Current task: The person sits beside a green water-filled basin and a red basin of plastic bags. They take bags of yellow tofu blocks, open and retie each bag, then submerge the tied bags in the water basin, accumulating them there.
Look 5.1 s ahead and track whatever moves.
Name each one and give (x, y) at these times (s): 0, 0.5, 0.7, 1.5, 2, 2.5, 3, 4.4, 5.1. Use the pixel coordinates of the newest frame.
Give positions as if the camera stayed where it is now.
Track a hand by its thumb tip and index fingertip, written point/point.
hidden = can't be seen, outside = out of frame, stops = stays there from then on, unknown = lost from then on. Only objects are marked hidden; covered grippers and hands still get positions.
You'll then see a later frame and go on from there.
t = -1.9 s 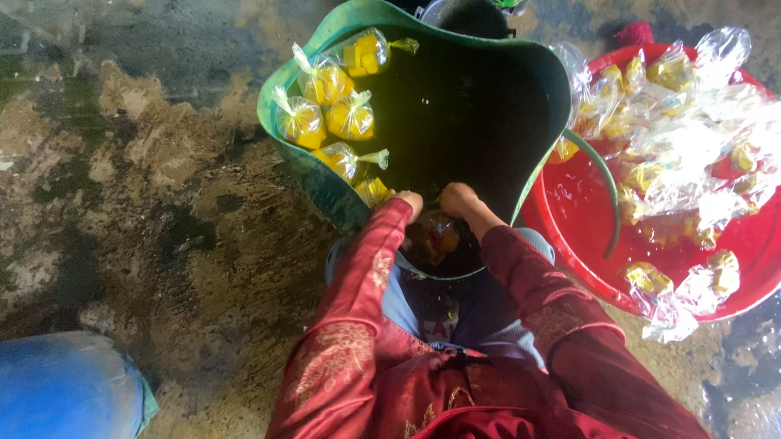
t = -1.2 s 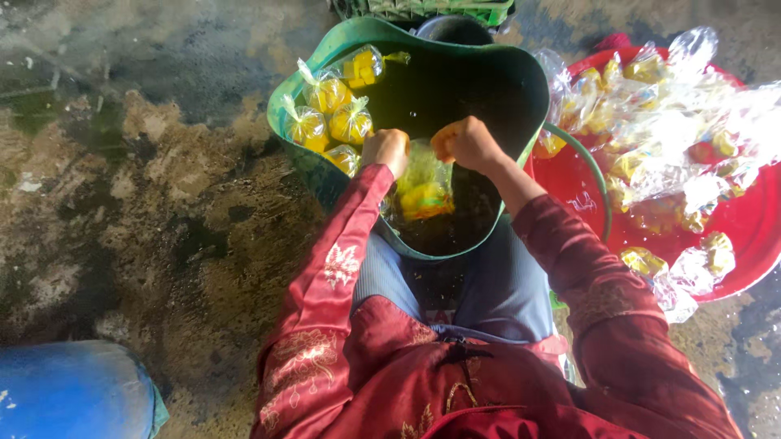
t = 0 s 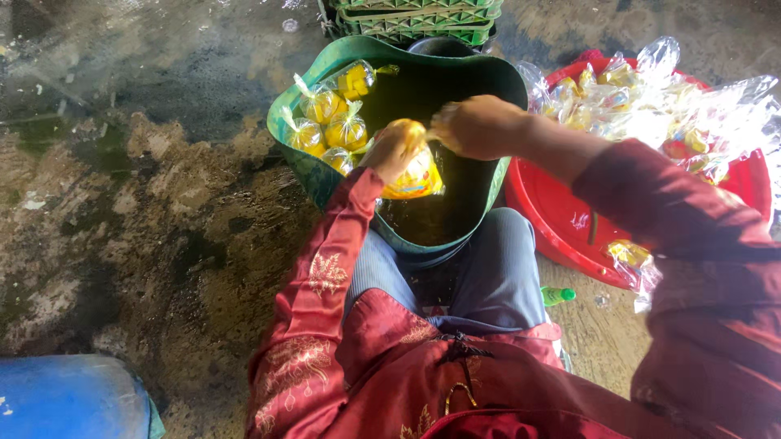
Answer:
clear plastic bag of yellow tofu: (412, 174) (416, 189) (428, 171) (469, 214) (428, 170) (425, 180) (420, 176) (417, 193) (440, 188)
left hand: (423, 143)/(423, 138) (429, 166)/(420, 164) (441, 150)/(431, 151) (475, 141)/(480, 146) (431, 149)/(425, 151) (424, 173)/(419, 172) (423, 182)/(419, 165) (414, 183)/(404, 171) (437, 187)/(438, 179)
right hand: (442, 140)/(438, 134) (465, 131)/(477, 152) (471, 156)/(479, 171) (496, 159)/(494, 141) (428, 165)/(432, 159) (420, 176)/(415, 167) (427, 179)/(424, 167) (417, 183)/(425, 192) (425, 184)/(424, 193)

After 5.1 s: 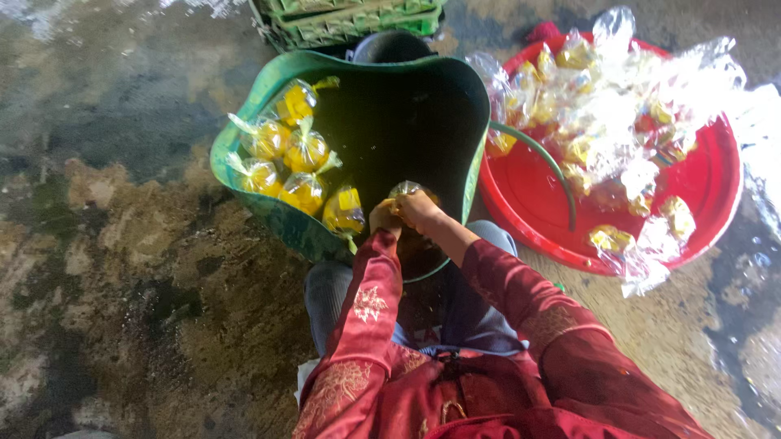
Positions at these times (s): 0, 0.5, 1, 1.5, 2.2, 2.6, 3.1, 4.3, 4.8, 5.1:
clear plastic bag of yellow tofu: (409, 199) (397, 208) (369, 238) (361, 241) (379, 257) stops
clear plastic bag of yellow tofu: hidden hidden hidden hidden (556, 212) (623, 205) (609, 256) (607, 251) (677, 260) (678, 248)
left hand: (406, 197)/(406, 188) (398, 206)/(399, 190) (367, 261)/(365, 256) (363, 264)/(361, 261) (476, 246)/(476, 236) (576, 234)/(592, 238) (584, 235)/(612, 232) (600, 224)/(623, 229) (628, 222)/(620, 209) (586, 213)/(575, 197)
right hand: (393, 197)/(393, 207) (406, 215)/(404, 211) (517, 188)/(533, 173) (515, 212)/(517, 216) (584, 190)/(588, 191) (679, 171)/(674, 166) (780, 310)/outside (673, 299)/(692, 291) (722, 286)/(713, 244) (739, 276)/(722, 235)

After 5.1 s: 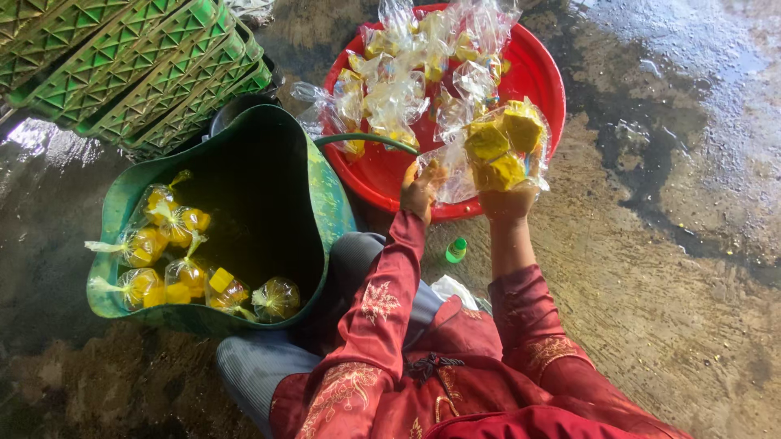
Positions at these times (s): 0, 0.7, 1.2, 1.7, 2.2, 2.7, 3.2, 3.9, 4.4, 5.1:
clear plastic bag of yellow tofu: (500, 149) (468, 155) (394, 168) (379, 174) (356, 173) (257, 190) (286, 236) (314, 254) (268, 235) (210, 231)
left hand: (427, 159)/(420, 150) (438, 172)/(436, 149) (360, 169)/(385, 147) (339, 180)/(354, 161) (310, 182)/(326, 157) (214, 220)/(231, 192) (251, 229)/(242, 210) (278, 250)/(276, 248) (229, 229)/(230, 214) (166, 219)/(107, 199)
right hand: (540, 146)/(508, 121) (499, 148)/(482, 132) (516, 162)/(513, 156) (493, 167)/(487, 155) (459, 191)/(453, 174) (300, 140)/(298, 127) (278, 203)/(268, 200) (298, 247)/(298, 248) (242, 196)/(230, 201) (161, 205)/(167, 186)

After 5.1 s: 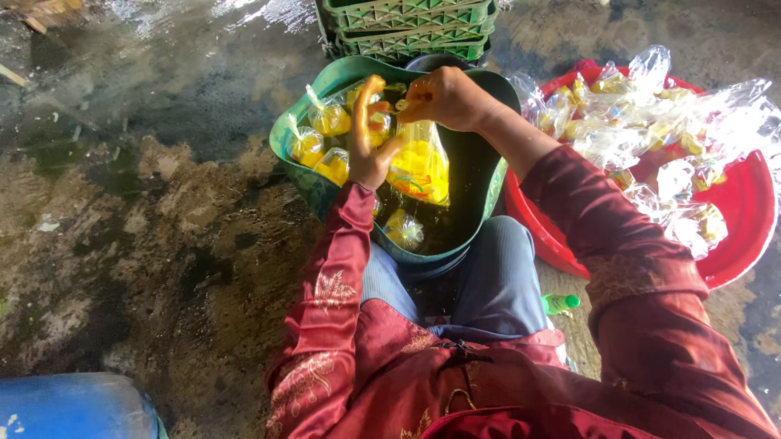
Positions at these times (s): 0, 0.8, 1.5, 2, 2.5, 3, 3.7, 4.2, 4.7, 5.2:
clear plastic bag of yellow tofu: (419, 165) (417, 170) (530, 127) (456, 240) (428, 191) stops
left hand: (409, 136)/(386, 93) (427, 130)/(428, 123) (494, 140)/(499, 135) (447, 185)/(452, 183) (429, 167)/(426, 164) (425, 189)/(421, 187) (426, 195)/(421, 180) (426, 190)/(414, 173) (431, 190)/(422, 171) (410, 192)/(402, 180)
right hand: (406, 121)/(417, 109) (445, 132)/(445, 125) (479, 171)/(473, 180) (473, 201)/(464, 180) (438, 185)/(433, 175) (419, 196)/(422, 194) (423, 196)/(420, 190) (423, 194)/(426, 192) (428, 195)/(426, 188) (421, 196)/(423, 192)

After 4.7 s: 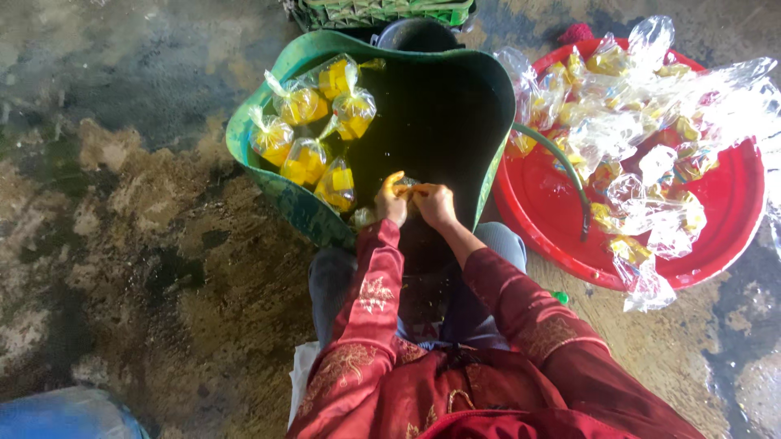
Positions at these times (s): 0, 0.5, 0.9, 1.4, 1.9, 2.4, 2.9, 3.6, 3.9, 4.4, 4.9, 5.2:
clear plastic bag of yellow tofu: (411, 193) (406, 192) (417, 194) (433, 208) (435, 197) (441, 177) stops
clear plastic bag of yellow tofu: hidden hidden hidden hidden hidden (607, 154) (560, 225) (551, 220) (572, 208) (636, 193) (580, 230) (572, 210)
left hand: (415, 182)/(404, 160) (392, 184)/(382, 170) (411, 183)/(410, 176) (416, 196)/(416, 185) (426, 188)/(421, 170) (588, 156)/(576, 141) (542, 217)/(551, 217) (543, 204)/(548, 192) (585, 175)/(592, 162) (602, 221)/(622, 226) (570, 196)/(597, 197) (555, 181)/(583, 182)
right hand: (412, 188)/(410, 180) (404, 191)/(407, 186) (408, 188)/(409, 199) (407, 188)/(402, 191) (542, 129)/(545, 134) (628, 150)/(632, 146) (559, 226)/(554, 207) (557, 218)/(562, 198) (576, 196)/(579, 188) (709, 146)/(699, 147) (733, 285)/(716, 272) (674, 264)/(666, 252)

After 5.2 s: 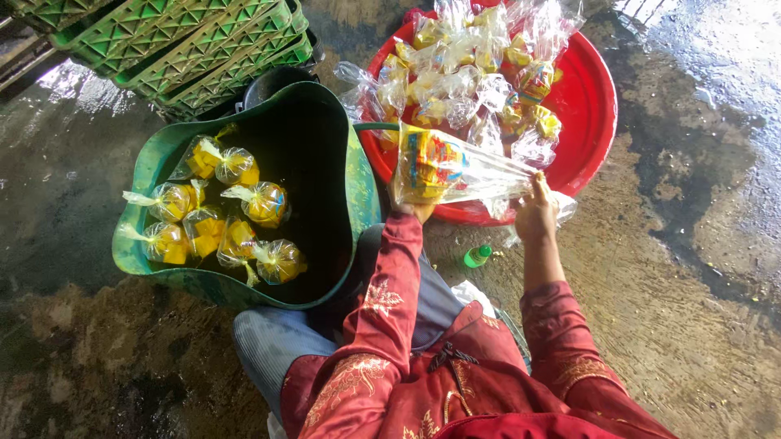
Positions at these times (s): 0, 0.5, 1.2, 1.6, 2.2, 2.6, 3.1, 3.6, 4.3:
clear plastic bag of yellow tofu: (433, 166) (458, 124) (467, 104) (373, 115) (305, 216) (340, 240) (313, 229) (280, 221) (290, 234)
left hand: (401, 150)/(422, 140) (447, 106)/(452, 95) (382, 110)/(384, 107) (271, 93)/(276, 89) (294, 207)/(295, 208) (313, 241)/(313, 240) (271, 216)/(272, 214) (251, 191)/(240, 169) (298, 195)/(289, 185)
right hand: (538, 168)/(534, 161) (486, 112)/(475, 99) (467, 87)/(454, 73) (403, 78)/(361, 92) (307, 187)/(290, 182) (333, 238)/(331, 231) (297, 200)/(280, 200) (272, 206)/(266, 187) (254, 217)/(229, 209)

